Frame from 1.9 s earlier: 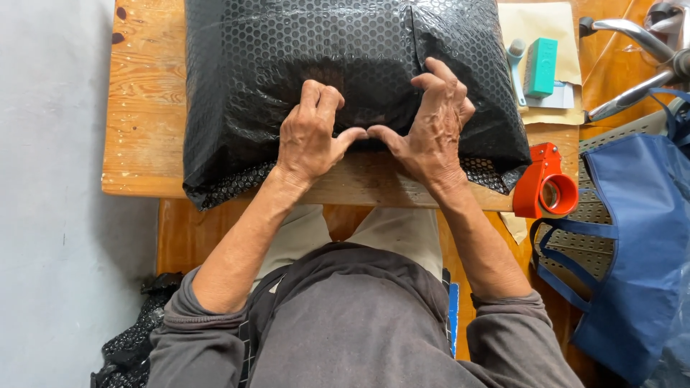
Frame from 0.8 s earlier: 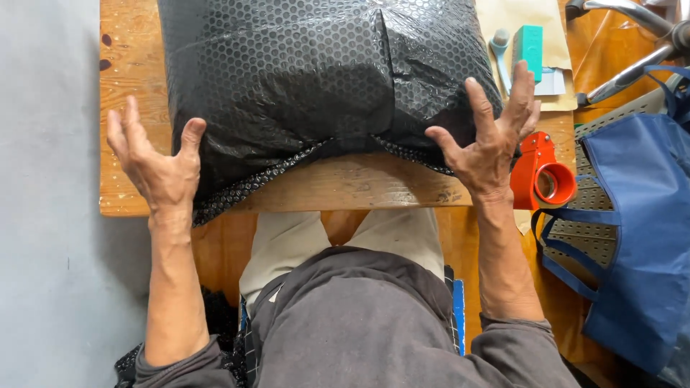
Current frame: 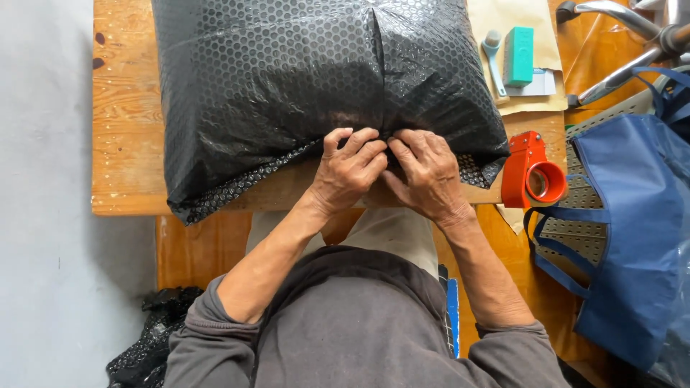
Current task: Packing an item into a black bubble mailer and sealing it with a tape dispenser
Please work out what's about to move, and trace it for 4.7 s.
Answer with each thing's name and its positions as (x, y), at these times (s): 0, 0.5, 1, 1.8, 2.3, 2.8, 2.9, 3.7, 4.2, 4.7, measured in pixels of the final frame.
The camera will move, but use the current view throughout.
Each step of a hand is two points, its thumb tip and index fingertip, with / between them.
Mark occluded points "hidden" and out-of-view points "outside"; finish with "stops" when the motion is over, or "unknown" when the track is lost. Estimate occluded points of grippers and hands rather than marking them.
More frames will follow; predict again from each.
black bubble mailer package: (327, 84) (322, 80) (322, 78) (317, 79) (318, 83) (317, 87) (317, 87) stops
left hand: (387, 152)/(380, 162) (376, 167)/(369, 176) (373, 163)/(371, 172) (370, 160)/(373, 168) (374, 146)/(379, 154) (408, 180)/(415, 158) (409, 184)/(415, 164) (444, 222)/(442, 207) (448, 202)/(445, 211) (462, 190)/(461, 192)
right hand: (382, 165)/(389, 142) (390, 166)/(376, 153) (378, 164)/(375, 152) (391, 169)/(379, 153) (465, 185)/(466, 176) (460, 203)/(485, 197) (458, 200)/(480, 195) (469, 196)/(468, 186) (468, 198)/(463, 182) (473, 190)/(461, 186)

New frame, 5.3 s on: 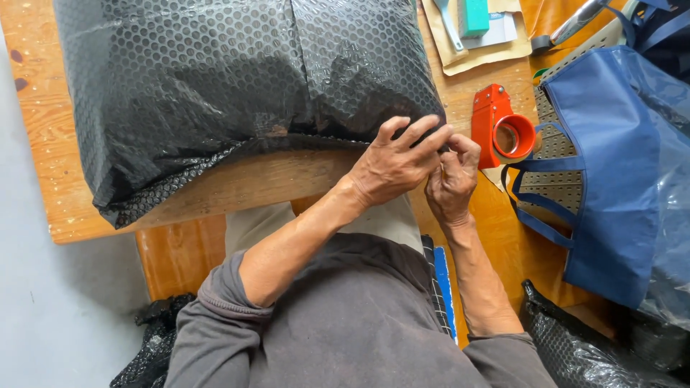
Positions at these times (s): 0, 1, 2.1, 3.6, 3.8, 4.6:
left hand: (434, 145)/(430, 157) (448, 145)/(432, 146) (441, 158)/(454, 106) (321, 132)/(307, 125) (317, 129)/(322, 123) (420, 127)/(409, 145)
right hand: (437, 151)/(434, 156) (438, 148)/(439, 149) (437, 143)/(441, 140) (437, 143)/(440, 143) (435, 142)/(439, 143) (427, 149)/(433, 147)

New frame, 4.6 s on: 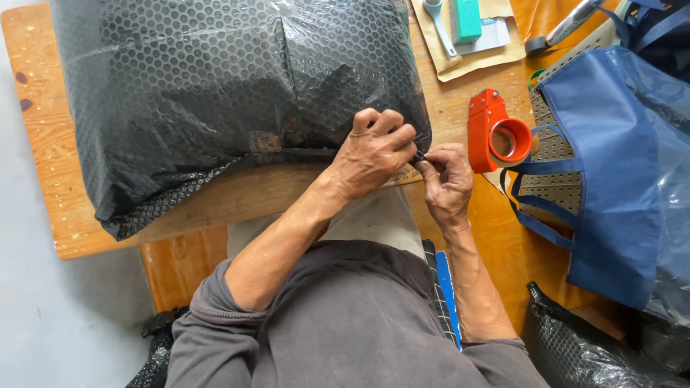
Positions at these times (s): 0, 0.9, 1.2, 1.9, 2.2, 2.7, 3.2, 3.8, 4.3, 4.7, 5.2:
left hand: (411, 137)/(402, 154) (411, 154)/(402, 160) (411, 177)/(404, 181) (413, 141)/(405, 149) (414, 138)/(407, 145) (417, 133)/(408, 141) (423, 140)/(402, 132) (405, 144)/(391, 135) (371, 156)/(360, 131) (377, 170)/(372, 142) (387, 160)/(404, 142)
right hand: (421, 157)/(427, 154) (426, 143)/(440, 137) (406, 150)/(436, 122) (414, 142)/(427, 124) (412, 164)/(431, 156) (423, 157)/(434, 158) (421, 142)/(433, 135) (422, 147)/(432, 141) stops

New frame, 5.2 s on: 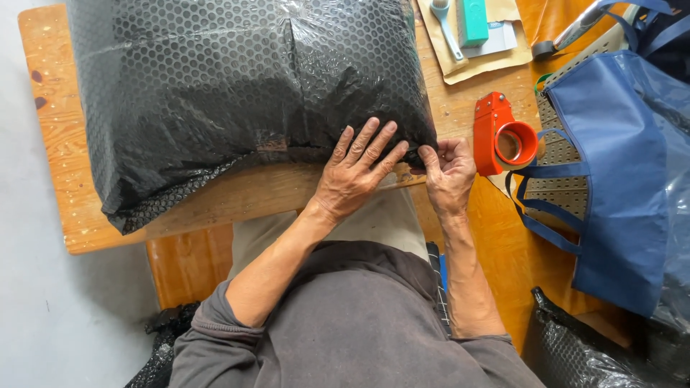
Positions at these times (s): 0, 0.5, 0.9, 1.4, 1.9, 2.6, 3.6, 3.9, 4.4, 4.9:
red tape dispenser: (502, 135) (502, 135) (503, 130) (457, 222) (374, 239) (349, 240) (349, 246) (348, 248) (349, 239) (378, 251)
piece of clear tape: hidden hidden hidden hidden hidden hidden (322, 219) (320, 217) (318, 216) (334, 210)
left hand: (392, 160)/(410, 142) (394, 157)/(410, 142) (400, 160)/(415, 143) (380, 208)/(377, 182) (348, 206)/(342, 193) (323, 207)/(307, 193) (319, 207)/(307, 196) (312, 203)/(300, 193) (325, 214)/(307, 194) (359, 233)/(376, 226)
right hand: (425, 147)/(434, 144) (457, 144)/(472, 136) (471, 146)/(500, 145) (459, 231)/(458, 230) (376, 254)/(378, 244) (346, 264)/(361, 249) (347, 271)/(361, 255) (345, 274)/(359, 254) (345, 263)/(363, 250) (360, 265)/(371, 257)

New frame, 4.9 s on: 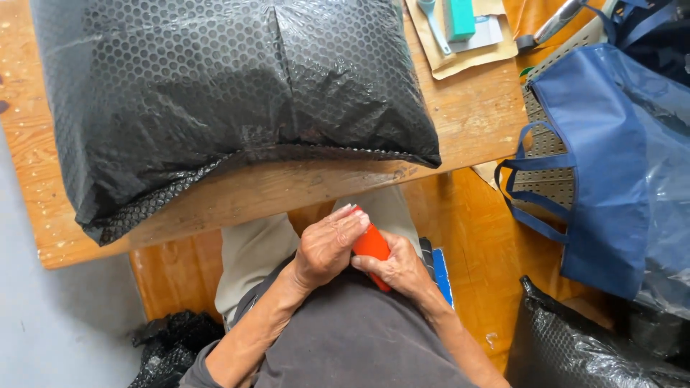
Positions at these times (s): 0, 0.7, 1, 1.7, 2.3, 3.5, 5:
red tape dispenser: (372, 249) (490, 163) (497, 116) (501, 126) stops
piece of clear tape: (326, 208) (357, 195) (352, 194) (393, 200) (468, 197) (412, 153) hidden
left hand: (354, 231)/(371, 223) (322, 201)/(342, 167) (292, 192)/(341, 162) (370, 266)/(367, 180) (386, 189)/(356, 151) (396, 157)/(416, 131) (410, 134)/(416, 101)
right hand: (354, 264)/(365, 255) (464, 175)/(495, 169) (464, 134)/(502, 123) (396, 209)/(396, 206) (482, 202)/(489, 202) (417, 149)/(421, 151) (419, 140)/(441, 142)

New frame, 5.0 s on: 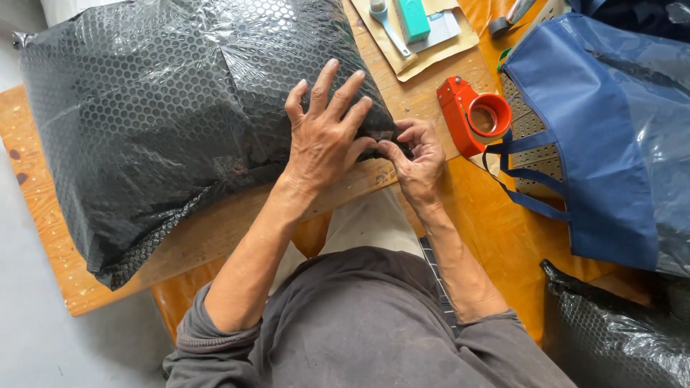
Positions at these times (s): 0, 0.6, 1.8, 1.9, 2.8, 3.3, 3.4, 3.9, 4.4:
left hand: (370, 138)/(365, 107) (361, 126)/(361, 82) (362, 141)/(352, 87) (362, 146)/(352, 85) (355, 133)/(354, 87) (369, 134)/(354, 85) (363, 136)/(353, 87) stops
right hand: (380, 142)/(401, 140) (379, 126)/(378, 118) (372, 128)/(369, 119) (365, 140)/(371, 124) (382, 139)/(368, 136) (387, 129)/(370, 129) (378, 136)/(373, 127) (382, 144)/(371, 127) (369, 150)/(398, 109)

